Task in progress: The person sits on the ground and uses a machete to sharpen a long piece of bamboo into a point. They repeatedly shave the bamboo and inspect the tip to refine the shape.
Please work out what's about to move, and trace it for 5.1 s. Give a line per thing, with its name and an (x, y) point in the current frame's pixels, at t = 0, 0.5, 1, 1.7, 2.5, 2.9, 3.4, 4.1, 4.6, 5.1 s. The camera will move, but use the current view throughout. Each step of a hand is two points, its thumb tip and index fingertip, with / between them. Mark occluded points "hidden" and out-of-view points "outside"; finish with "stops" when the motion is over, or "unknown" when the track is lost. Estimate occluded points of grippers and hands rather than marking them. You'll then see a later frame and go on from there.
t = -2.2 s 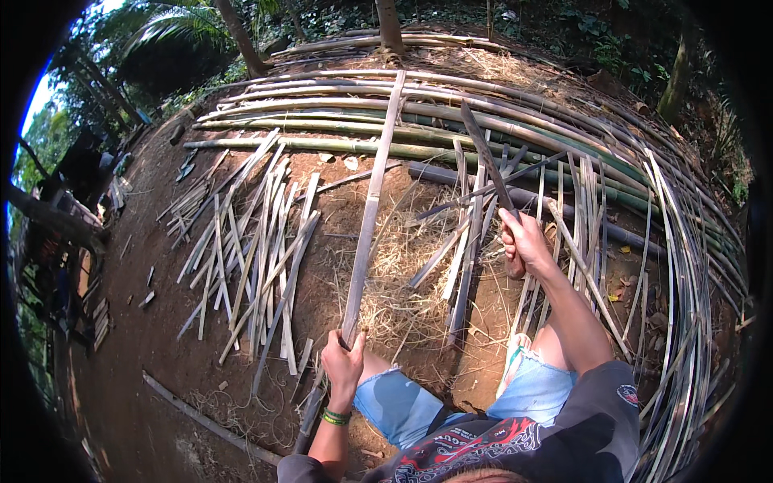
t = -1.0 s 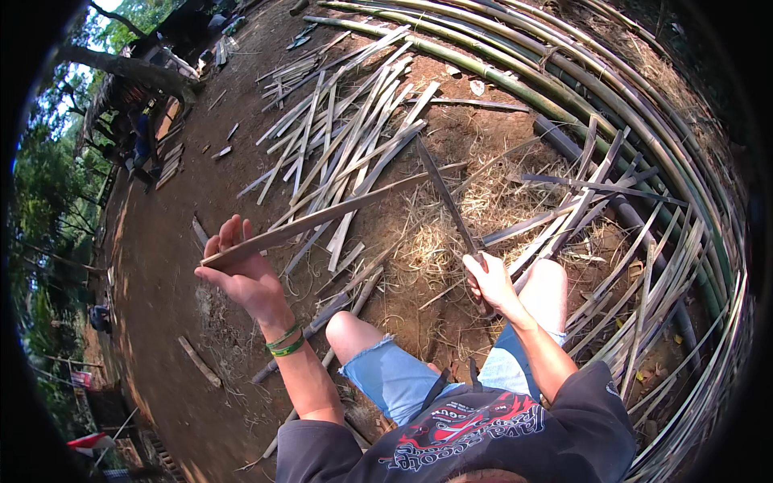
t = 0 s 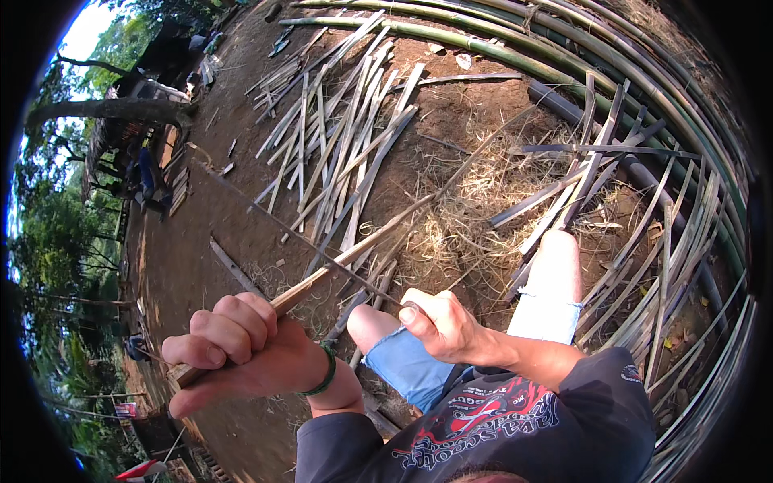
long split bamboo slat: (308, 284) (318, 264) (319, 268) (333, 282) (326, 277) (334, 262) (289, 259) (287, 309) (329, 342) (329, 326)
machete with wooden handle: (316, 249) (416, 212) (435, 212) (425, 207) (413, 215) (448, 210) (448, 211) (448, 238) (316, 298) (403, 251)
left hand: (179, 419)/(219, 358) (179, 415)/(222, 353) (173, 407)/(215, 347) (197, 437)/(242, 383) (178, 422)/(217, 371) (167, 406)/(213, 355) (117, 353)/(129, 294) (134, 388)/(162, 360) outside/(239, 449) (176, 463)/(227, 433)
right hand: (408, 305)/(416, 311) (445, 249)/(452, 264) (458, 235)/(465, 248) (450, 234)/(458, 249) (446, 241)/(449, 247) (465, 225)/(473, 237) (460, 223)/(469, 237) (459, 252)/(465, 264) (407, 333)/(420, 335) (435, 289)/(447, 295)

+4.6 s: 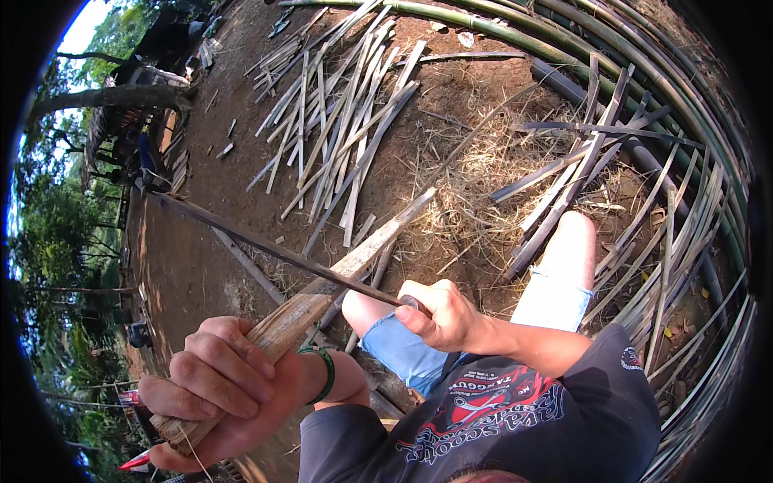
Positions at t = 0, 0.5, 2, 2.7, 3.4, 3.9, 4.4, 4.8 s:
long split bamboo slat: (314, 299) (315, 283) (329, 251) (324, 242) (312, 233) (298, 224) (298, 228) (294, 229)
machete with wooden handle: (308, 266) (399, 221) (429, 219) (391, 219) (370, 214) (450, 212) (439, 205) (437, 205)
left hand: (157, 455)/(214, 415) (151, 431)/(204, 398) (121, 404)/(185, 354) (117, 391)/(189, 360) (108, 350)/(169, 334) (94, 333)/(153, 317) (102, 324)/(150, 314) (99, 319)/(147, 303)
right hand: (402, 302)/(416, 305) (432, 260)/(444, 268) (444, 241)/(457, 252) (432, 253)/(447, 257) (421, 253)/(436, 256) (463, 227)/(472, 238) (451, 225)/(463, 235) (450, 223)/(464, 240)

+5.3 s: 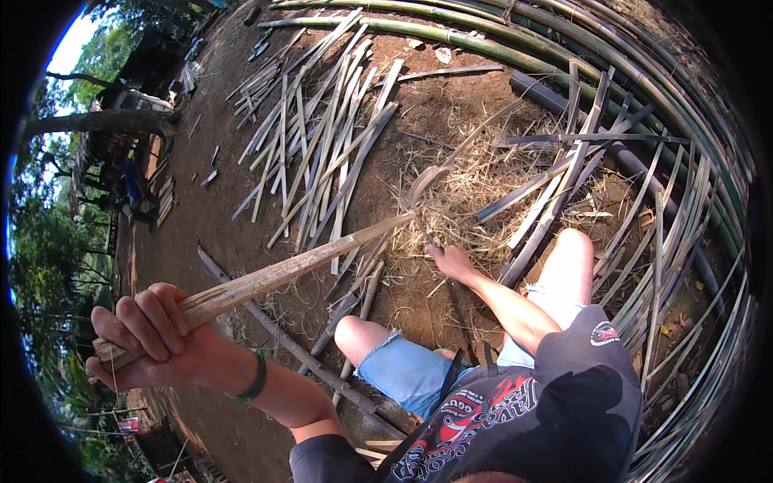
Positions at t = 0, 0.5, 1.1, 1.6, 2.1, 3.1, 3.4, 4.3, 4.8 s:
long split bamboo slat: (260, 283) (268, 290) (270, 281) (266, 288) (273, 276) (234, 209) (196, 233) (246, 323) (251, 306)
machete with wooden handle: (425, 229) (428, 229) (418, 225) (414, 238) (441, 232) (435, 214) (401, 198) (346, 253) (346, 242)
left hand: (90, 358)/(132, 348) (98, 385)/(142, 372) (93, 378)/(137, 365) (93, 378)/(137, 368) (93, 368)/(134, 361) (61, 193)/(114, 180) (40, 216)/(90, 200) (87, 406)/(129, 379) (75, 393)/(116, 360)
right hand: (431, 247)/(445, 263) (438, 246)/(453, 262) (434, 249)/(445, 266) (433, 251)/(444, 264) (448, 249)/(459, 260) (446, 232)/(456, 254) (430, 227)/(441, 252) (403, 296)/(416, 299) (402, 293)/(415, 301)

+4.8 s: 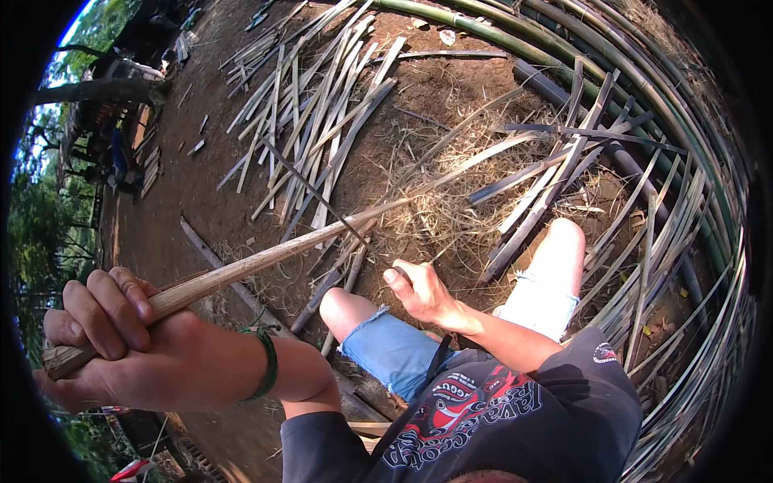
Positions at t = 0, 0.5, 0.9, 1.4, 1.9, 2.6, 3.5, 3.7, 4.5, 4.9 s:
long split bamboo slat: (236, 270) (243, 283) (240, 282) (230, 265) (233, 256) (227, 171) (225, 186) (231, 189) (214, 181) (189, 253)
machete with wooden handle: (336, 213) (335, 222) (370, 220) (419, 212) (406, 217) (343, 177) (415, 209) (385, 202) (394, 185) (354, 92)
right hand: (392, 269)/(403, 279) (396, 275)/(402, 280) (409, 264)/(416, 275) (432, 235)/(442, 253) (428, 239)/(439, 252) (374, 228)/(386, 252) (422, 233)/(431, 256) (410, 238)/(418, 255) (412, 228)/(424, 249) (364, 190)/(369, 159)

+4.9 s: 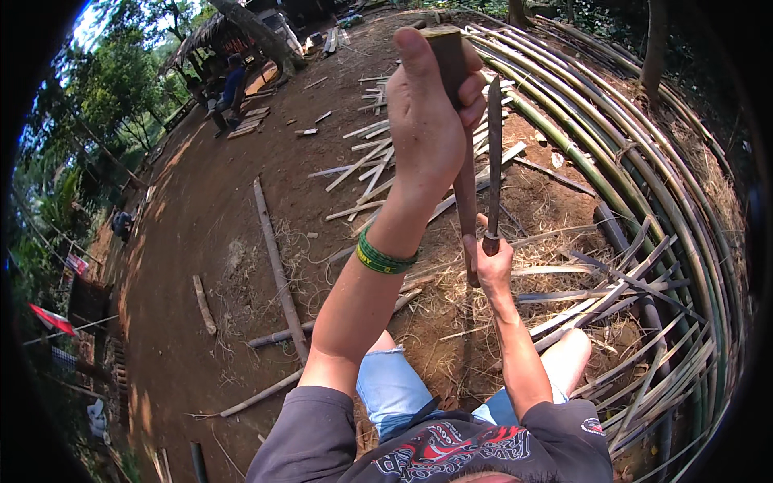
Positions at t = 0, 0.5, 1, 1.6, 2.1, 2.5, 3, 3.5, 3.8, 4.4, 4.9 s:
long split bamboo slat: (465, 181) (486, 175) (494, 187) (553, 206) (517, 208) (376, 211) (355, 215) (417, 228) (406, 223) (407, 187) (401, 250)
machete with wooden handle: (494, 169) (498, 212) (506, 194) (623, 153) (610, 175) (528, 232) (489, 273) (463, 262) (424, 245) (480, 270) (404, 262)
left hand: (389, 32)/(473, 69) (440, 17)/(506, 31) outside/(472, 10) (393, 212)/(401, 218) (334, 238)/(368, 224) (227, 219)/(263, 218) (208, 196)/(275, 192) (268, 220)/(341, 218) (255, 204)/(332, 208) (272, 137)/(338, 132) (250, 240)/(329, 247)
right hand: (468, 238)/(478, 220) (477, 236)/(479, 236) (487, 236)/(488, 240) (598, 195)/(586, 201) (612, 188)/(596, 215) (526, 238)/(515, 253) (495, 308)/(482, 327) (471, 305)/(465, 324) (452, 303)/(453, 317) (486, 300)/(478, 323) (437, 316)/(439, 329)

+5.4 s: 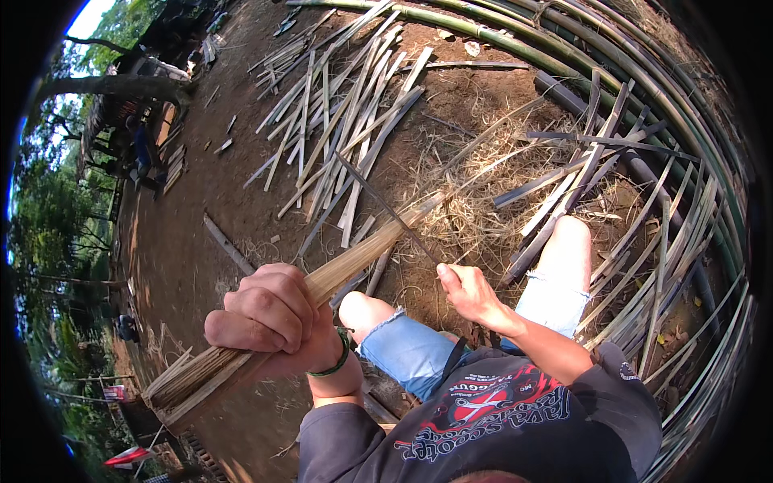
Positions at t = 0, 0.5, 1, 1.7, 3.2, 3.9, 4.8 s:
long split bamboo slat: (324, 281) (353, 282) (362, 265) (323, 222) (344, 260) (330, 279) (345, 292)
machete with wooden handle: (399, 220) (396, 214) (348, 235) (418, 212) (368, 241) (444, 243) (409, 244)
left hand: (199, 384)/(266, 340) (238, 418)/(304, 349) (237, 414)/(301, 347) (155, 310)/(238, 261) (157, 373)/(239, 331) (166, 385)/(234, 364) (217, 389)/(256, 392)
right hand: (432, 273)/(444, 290) (434, 275)/(442, 295) (424, 290)/(437, 301) (445, 246)/(456, 262) (425, 272)/(438, 282) (456, 259)/(467, 277) (439, 271)/(451, 282)

